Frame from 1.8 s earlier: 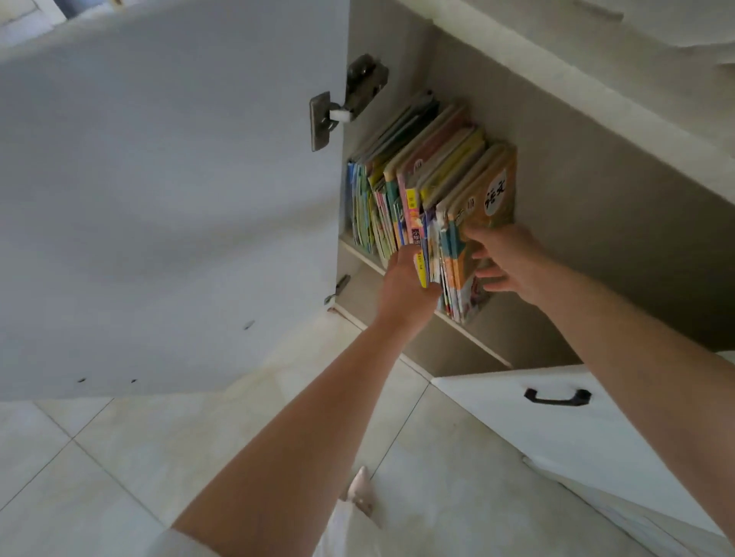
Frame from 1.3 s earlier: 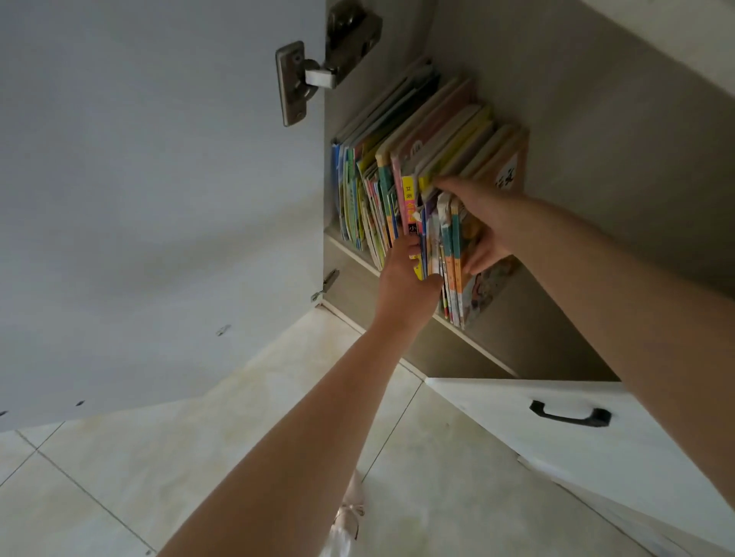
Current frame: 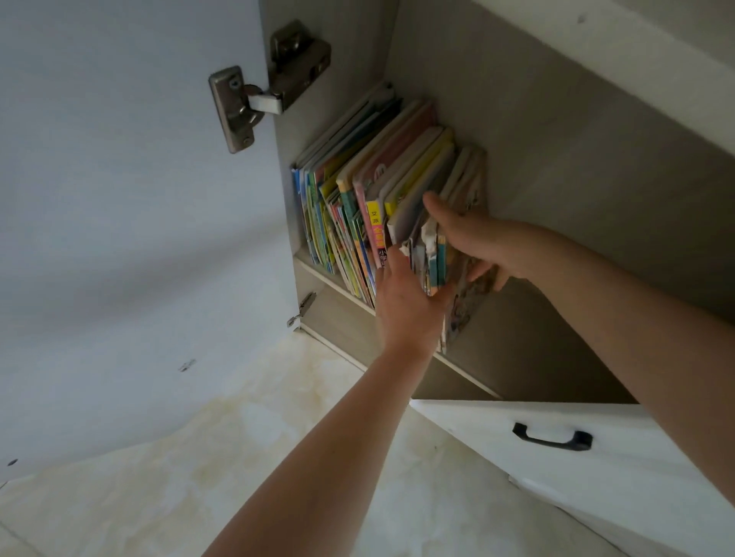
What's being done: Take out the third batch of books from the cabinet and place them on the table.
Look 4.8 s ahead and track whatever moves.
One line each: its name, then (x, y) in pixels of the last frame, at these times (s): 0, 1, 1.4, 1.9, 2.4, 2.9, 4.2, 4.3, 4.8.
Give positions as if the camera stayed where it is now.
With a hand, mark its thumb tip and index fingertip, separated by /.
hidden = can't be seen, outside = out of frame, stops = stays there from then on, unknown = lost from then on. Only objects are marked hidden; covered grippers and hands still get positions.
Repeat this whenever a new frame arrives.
stack of books with orange Chinese textbook cover: (450, 243) (433, 273) (414, 285) (414, 291) (404, 299) (367, 385) hidden hidden hidden
left hand: (459, 280)/(412, 250) (431, 303)/(390, 266) (403, 321)/(363, 290) (414, 325)/(363, 294) (421, 344)/(373, 304) (365, 451)/(303, 376) unknown
right hand: (421, 195)/(447, 218) (432, 173)/(447, 156) (451, 191)/(434, 199) (458, 221)/(434, 225) (457, 221)/(439, 230) (401, 337)/(431, 256) unknown

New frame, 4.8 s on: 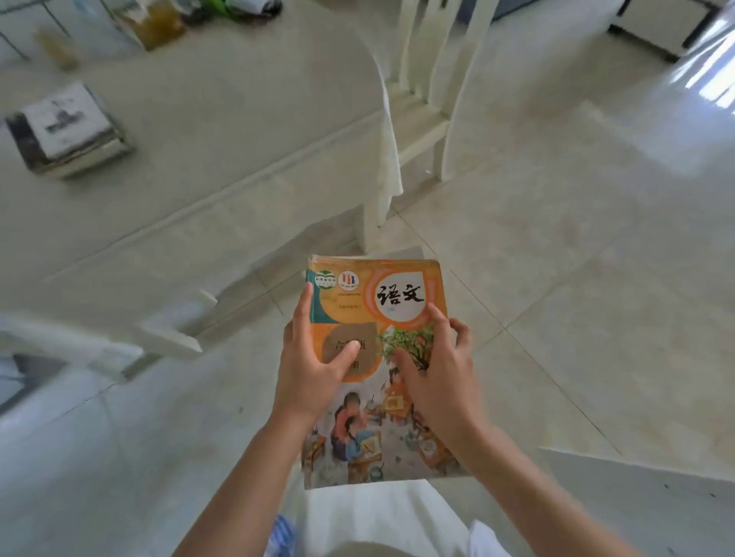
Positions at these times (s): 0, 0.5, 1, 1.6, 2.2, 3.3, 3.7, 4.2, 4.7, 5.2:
stack of books with orange Chinese textbook cover: (379, 370) (156, 261) (98, 168) (130, 64) (114, 14) (154, 60) (98, 27) outside outside (14, 90)
left hand: (354, 340)/(307, 282) (170, 264)/(109, 226) (112, 186)/(61, 169) (136, 93)/(78, 73) (138, 83)/(120, 71) (162, 105)/(147, 100) (125, 89)/(106, 78) (11, 61)/(3, 75) outside (23, 117)/(18, 123)
right hand: (397, 348)/(429, 300) (214, 255)/(226, 215) (156, 174)/(158, 141) (170, 87)/(190, 74) (161, 56)/(171, 31) (202, 103)/(195, 85) (149, 61)/(142, 36) (42, 48)/(52, 31) (19, 76)/(49, 77) (56, 108)/(85, 113)

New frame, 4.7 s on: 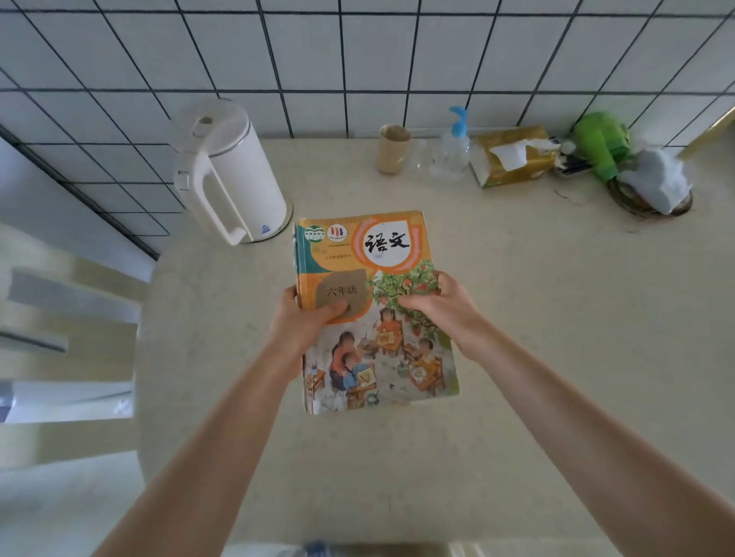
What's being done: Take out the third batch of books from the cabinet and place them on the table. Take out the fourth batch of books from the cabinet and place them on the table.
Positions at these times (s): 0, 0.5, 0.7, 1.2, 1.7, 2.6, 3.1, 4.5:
stack of books with orange Chinese textbook cover: (372, 310) (371, 311) (375, 310) (378, 313) (389, 324) (377, 385) hidden hidden
left hand: (347, 304)/(318, 291) (349, 315)/(333, 298) (352, 315)/(334, 297) (345, 316)/(312, 282) (348, 341)/(341, 301) outside outside unknown
right hand: (391, 302)/(412, 284) (393, 322)/(407, 307) (402, 324)/(416, 312) (418, 324)/(432, 271) (440, 342)/(445, 296) outside outside unknown

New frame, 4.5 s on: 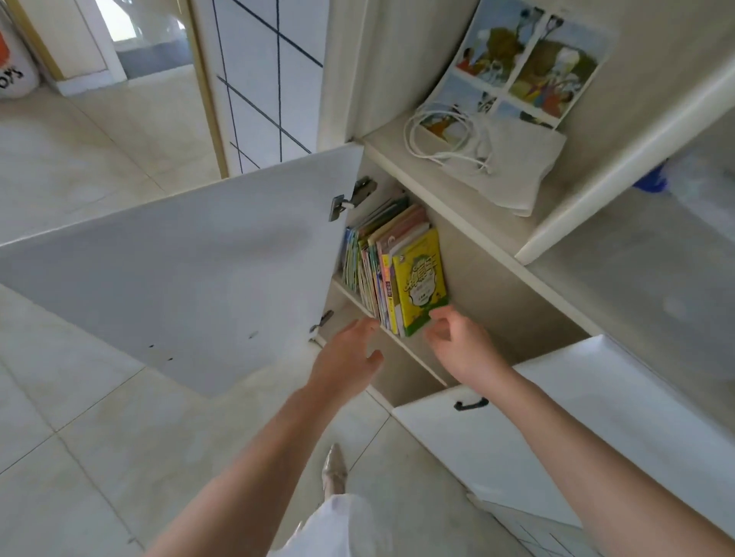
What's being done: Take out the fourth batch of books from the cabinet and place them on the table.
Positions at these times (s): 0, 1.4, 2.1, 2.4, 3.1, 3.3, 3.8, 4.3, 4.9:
stack of books with yellow-green workbook cover: (413, 273) (410, 267) (411, 267) (411, 269) (414, 270) (409, 272) (398, 288) (395, 292) (393, 293)
left hand: (378, 349)/(380, 321) (383, 278)/(373, 249) (390, 284)/(381, 254) (399, 284)/(384, 256) (408, 280)/(391, 259) (409, 285)/(387, 263) (380, 296)/(358, 269) (391, 305)/(343, 274) (386, 307)/(364, 277)
right hand: (426, 326)/(429, 311) (370, 233)/(386, 257) (385, 243)/(394, 260) (387, 244)/(389, 261) (395, 250)/(395, 264) (387, 257)/(387, 266) (414, 276)/(416, 263) (408, 272)/(409, 260) (401, 276)/(410, 257)

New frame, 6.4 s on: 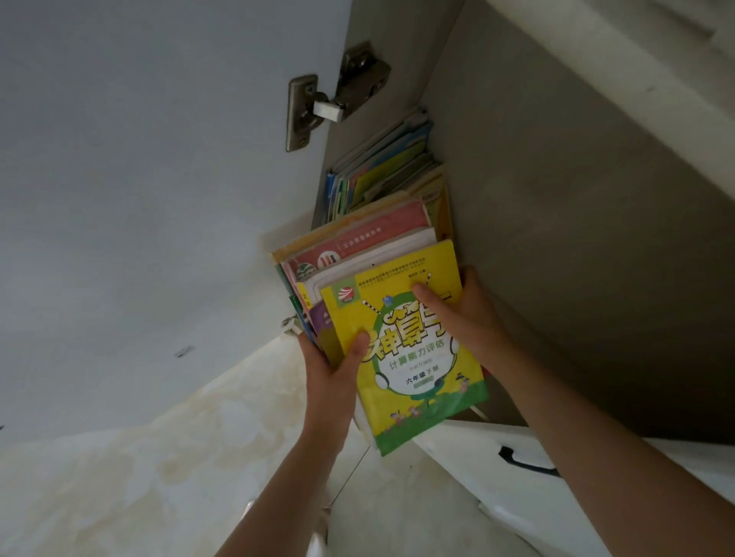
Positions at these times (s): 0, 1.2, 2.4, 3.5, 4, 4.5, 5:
stack of books with yellow-green workbook cover: (390, 327) outside hidden hidden hidden hidden hidden
right hand: (415, 287)/(436, 272) outside unknown

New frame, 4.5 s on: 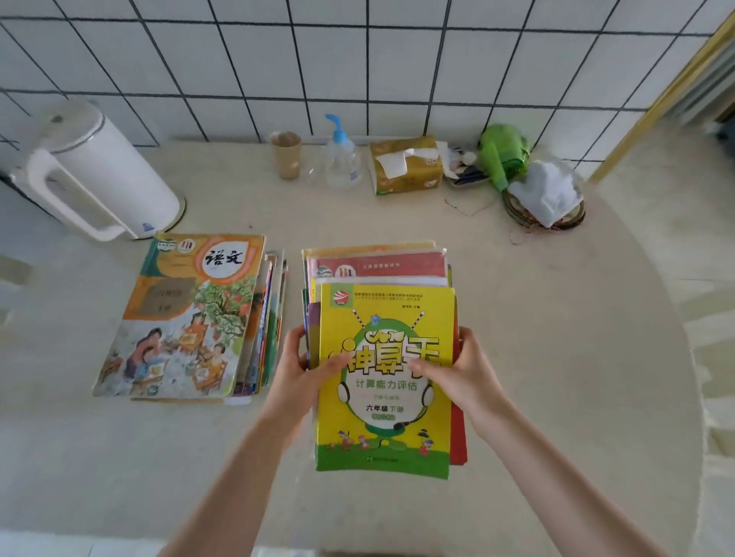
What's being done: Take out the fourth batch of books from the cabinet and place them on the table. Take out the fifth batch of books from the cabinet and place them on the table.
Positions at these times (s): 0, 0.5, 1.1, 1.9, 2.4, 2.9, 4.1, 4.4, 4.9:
stack of books with yellow-green workbook cover: (384, 365) (366, 342) (370, 364) (351, 327) (349, 331) (347, 327) (337, 338) (337, 338) hidden
left hand: (349, 358)/(326, 330) (333, 372)/(304, 320) (338, 388)/(318, 365) (328, 332)/(290, 322) (328, 335)/(296, 330) (322, 334)/(291, 311) (394, 543)/(411, 534) outside outside
right hand: (405, 360)/(434, 332) (391, 377)/(410, 325) (392, 394)/(409, 365) (372, 321)/(384, 320) (370, 330)/(379, 323) (381, 328)/(381, 313) outside outside unknown

